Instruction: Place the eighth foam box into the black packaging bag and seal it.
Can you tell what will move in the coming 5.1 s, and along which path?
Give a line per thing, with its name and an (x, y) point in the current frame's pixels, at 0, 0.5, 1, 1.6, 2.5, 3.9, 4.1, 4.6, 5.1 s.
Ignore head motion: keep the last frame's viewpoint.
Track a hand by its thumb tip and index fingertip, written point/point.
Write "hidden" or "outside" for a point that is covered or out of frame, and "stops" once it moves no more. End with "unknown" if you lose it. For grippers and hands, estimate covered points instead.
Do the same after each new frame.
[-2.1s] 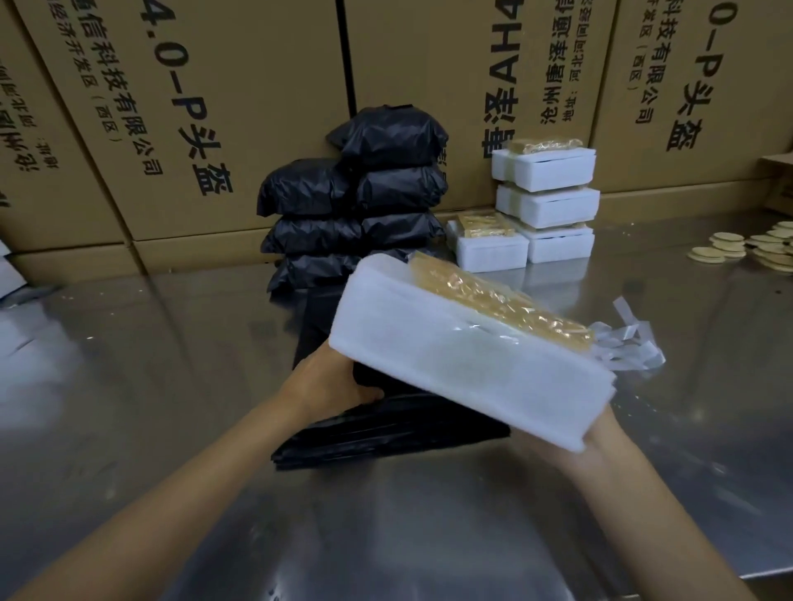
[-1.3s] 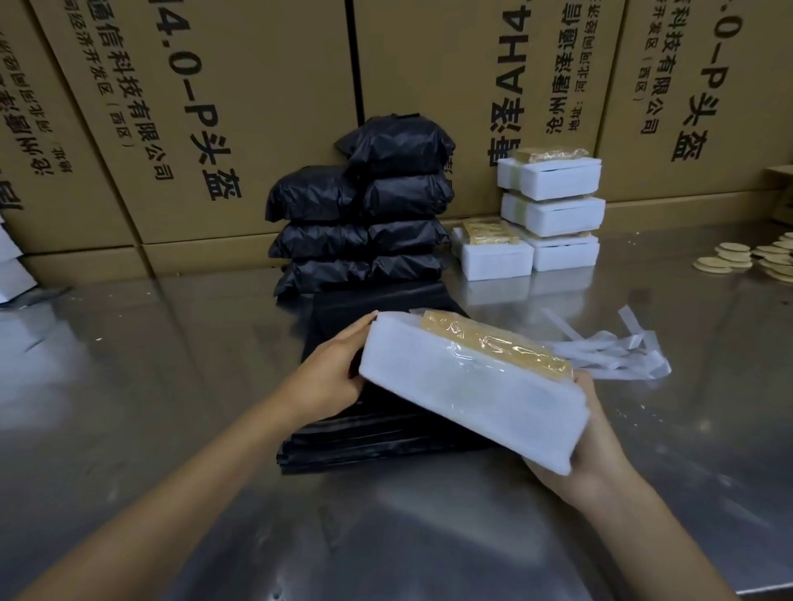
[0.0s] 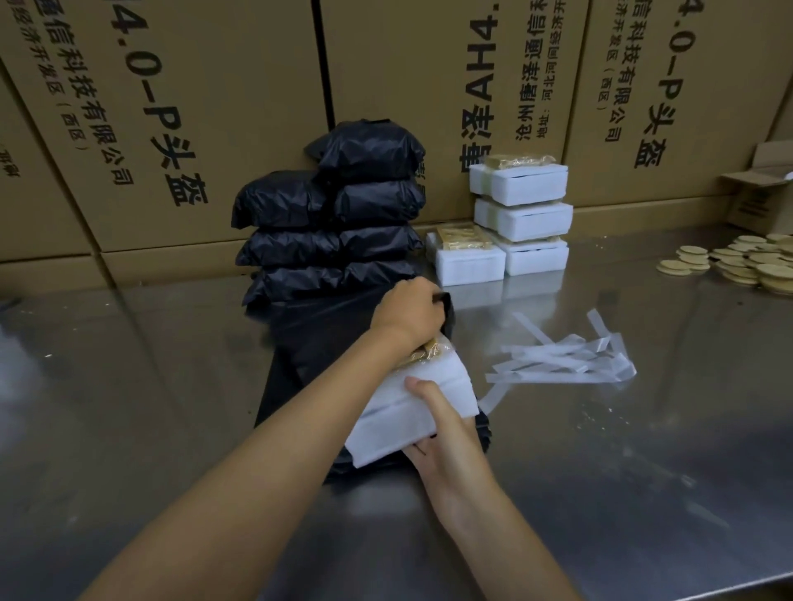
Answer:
white foam box with wooden parts on top: (413, 399) (394, 382) hidden hidden hidden hidden hidden hidden hidden
black plastic mailer bag: (347, 335) (373, 336) (363, 339) (367, 344) (372, 366) (385, 360) (385, 375) (384, 408) (377, 415)
translucent adhesive backing strip: hidden hidden hidden hidden (373, 450) (389, 452) (390, 482) (395, 539) (392, 548)
left hand: (433, 303)/(439, 309) (346, 349)/(328, 317) (285, 354)/(295, 357) (303, 383)/(307, 383) (271, 456)/(287, 419) (381, 370)/(352, 335) (376, 389)/(351, 346) (369, 425)/(331, 368) (255, 465)/(301, 415)
right hand: (405, 384)/(414, 366) (409, 348)/(393, 356) (378, 347)/(381, 338) (404, 345)/(384, 365) (426, 409)/(444, 411) (395, 364)/(422, 334) (396, 386)/(419, 357) (409, 421)/(436, 384) (485, 439)/(437, 390)

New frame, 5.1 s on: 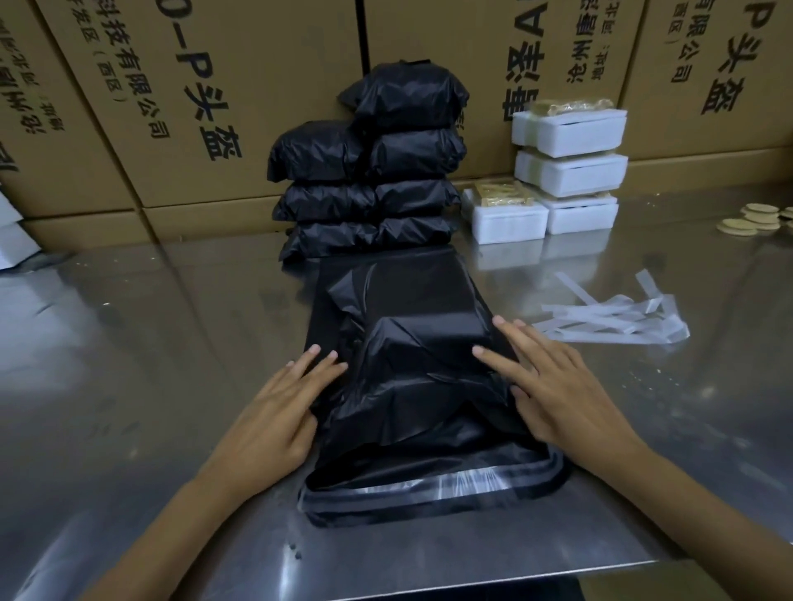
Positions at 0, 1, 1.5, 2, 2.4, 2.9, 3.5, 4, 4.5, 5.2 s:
black plastic mailer bag: (419, 366) (415, 325) (414, 316) (421, 324) (427, 326) (420, 326) (407, 327) (403, 320) stops
left hand: (303, 406)/(345, 362) (351, 279)/(356, 274) (324, 254)/(330, 267) (337, 274)/(336, 298) (357, 297)/(350, 306) (351, 306)/(346, 311) (342, 311)/(333, 305) (328, 289)/(318, 251) (329, 287)/(320, 250) (322, 272)/(323, 268)
right hand: (525, 393)/(480, 343) (491, 312)/(490, 321) (479, 262)/(464, 263) (464, 265)/(481, 279) (467, 276)/(481, 297) (471, 282)/(478, 307) (383, 232)/(377, 234) (339, 278)/(325, 275) (335, 271)/(328, 273) (339, 263)/(332, 267)

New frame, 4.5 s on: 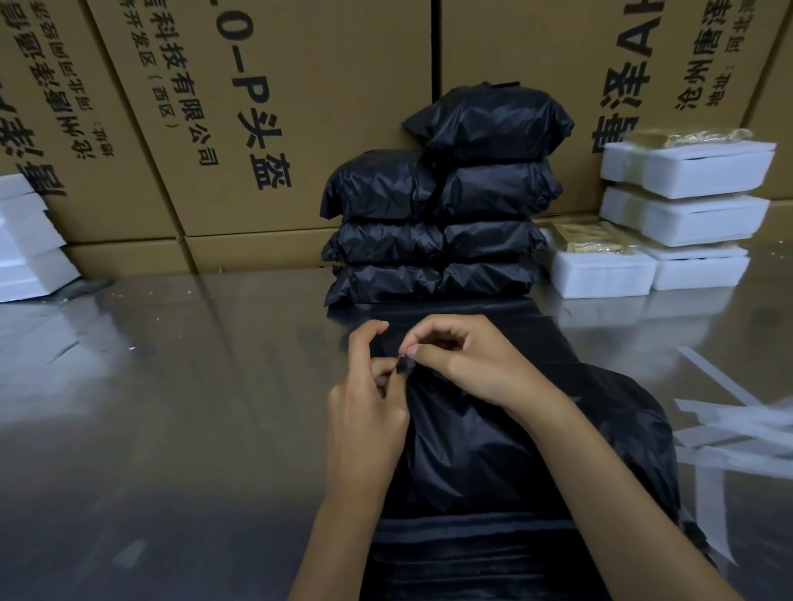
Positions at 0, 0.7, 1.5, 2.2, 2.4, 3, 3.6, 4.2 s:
black plastic mailer bag: (508, 434) (504, 435) (491, 433) (532, 432) (543, 434) (550, 440) (542, 433) (528, 429)
translucent adhesive backing strip: hidden hidden (472, 334) (547, 332) (564, 332) (636, 382) (647, 403) (740, 375)
left hand: (400, 370)/(394, 324) (392, 351)/(396, 349) (367, 370)/(371, 373) (419, 394)/(413, 386) (453, 381)/(456, 386) (551, 378)/(507, 339) (626, 416)/(567, 325) (583, 385)/(565, 320)
right hand: (409, 349)/(399, 353) (412, 336)/(404, 343) (496, 302)/(484, 307) (607, 290)/(604, 287) (634, 290)/(621, 282) (700, 363)/(691, 360) (746, 388)/(729, 384) (747, 390)/(721, 397)

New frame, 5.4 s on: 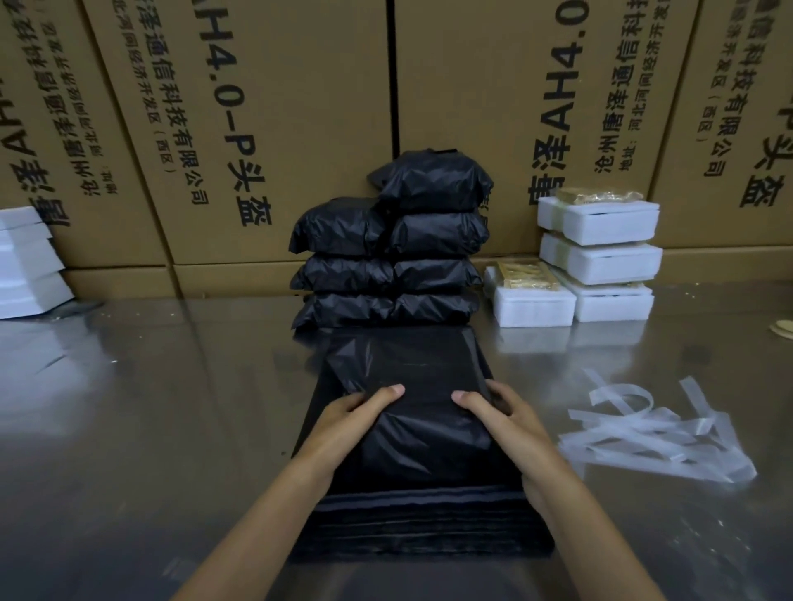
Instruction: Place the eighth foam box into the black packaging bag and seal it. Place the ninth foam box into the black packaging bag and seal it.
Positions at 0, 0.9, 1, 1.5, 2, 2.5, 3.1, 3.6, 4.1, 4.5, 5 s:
black plastic mailer bag: (415, 409) (330, 242) (314, 208) (347, 187) stops
white foam box with wooden parts on top: (530, 296) (530, 296) (530, 296) (530, 296) (530, 296) (530, 296) (535, 294) (538, 312) (559, 339) (546, 388) (566, 414)
left hand: (410, 382)/(402, 392) (306, 256)/(308, 256) (291, 223)/(295, 225) (321, 163)/(298, 194) (377, 197)/(369, 206) (477, 295)/(483, 284) (521, 319)/(516, 288) (511, 335)/(512, 309) (512, 380)/(525, 336) (442, 455)/(477, 403) (349, 472)/(359, 433)
right hand: (452, 389)/(466, 372) (402, 274)/(402, 275) (408, 304)/(402, 316) (432, 345)/(417, 348) (433, 347)/(420, 346) (480, 340)/(456, 336) unknown

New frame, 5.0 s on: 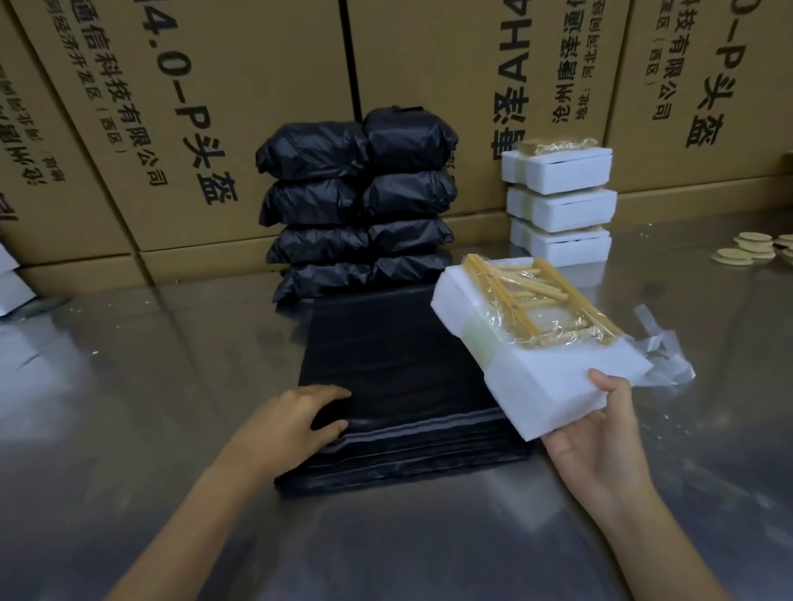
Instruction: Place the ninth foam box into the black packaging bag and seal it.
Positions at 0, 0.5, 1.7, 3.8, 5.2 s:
white foam box with wooden parts on top: (535, 341) (533, 343) (532, 348) (485, 394) (504, 365)
black plastic mailer bag: (390, 362) (390, 362) (389, 365) (405, 314) (380, 327)
left hand: (347, 418)/(352, 385) (301, 411)/(323, 422) (354, 404)/(368, 394) (399, 371)/(401, 294) (392, 369)/(358, 301)
right hand: (584, 369)/(560, 345) (581, 368)/(554, 348) (575, 368)/(553, 347) (574, 377)/(549, 389) (570, 363)/(542, 350)

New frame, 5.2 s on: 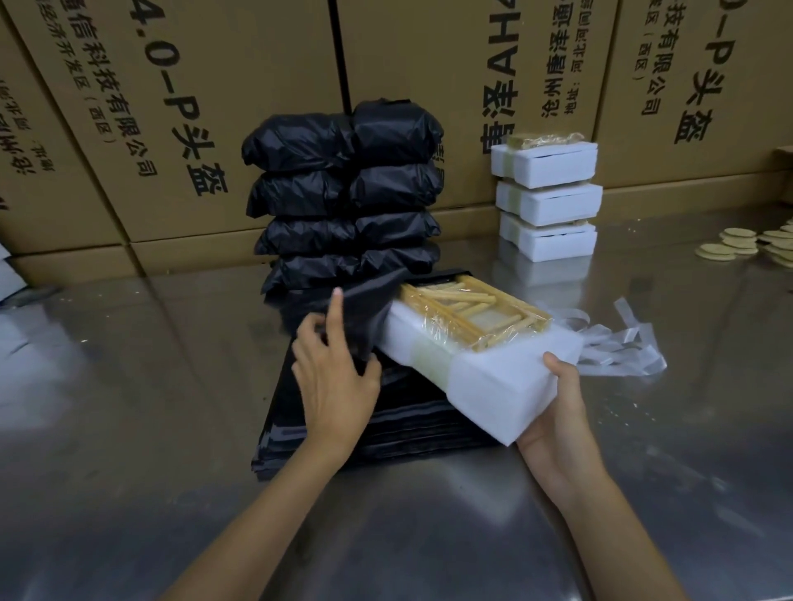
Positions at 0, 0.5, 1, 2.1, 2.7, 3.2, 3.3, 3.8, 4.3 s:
white foam box with wooden parts on top: (477, 353) (476, 354) (462, 362) (484, 379) (458, 364) (380, 334) (383, 334) stops
black plastic mailer bag: (359, 316) (342, 331) (356, 313) (391, 330) (395, 318) (380, 296) (380, 294) (377, 301) (373, 301)
left hand: (370, 357)/(335, 290) (421, 396)/(389, 335) (364, 313)/(357, 302) (497, 307)/(500, 328) (386, 377)/(370, 325) (342, 366)/(333, 332) (339, 364)/(329, 333) (328, 371)/(321, 345) (317, 350)/(323, 333)
right hand: (539, 351)/(515, 340) (517, 354)/(506, 334) (502, 364)/(507, 337) (494, 364)/(495, 342) (483, 350)/(474, 342) (372, 335)/(373, 326) (374, 337)/(376, 329) (390, 329)/(401, 368) (399, 360)/(398, 357)

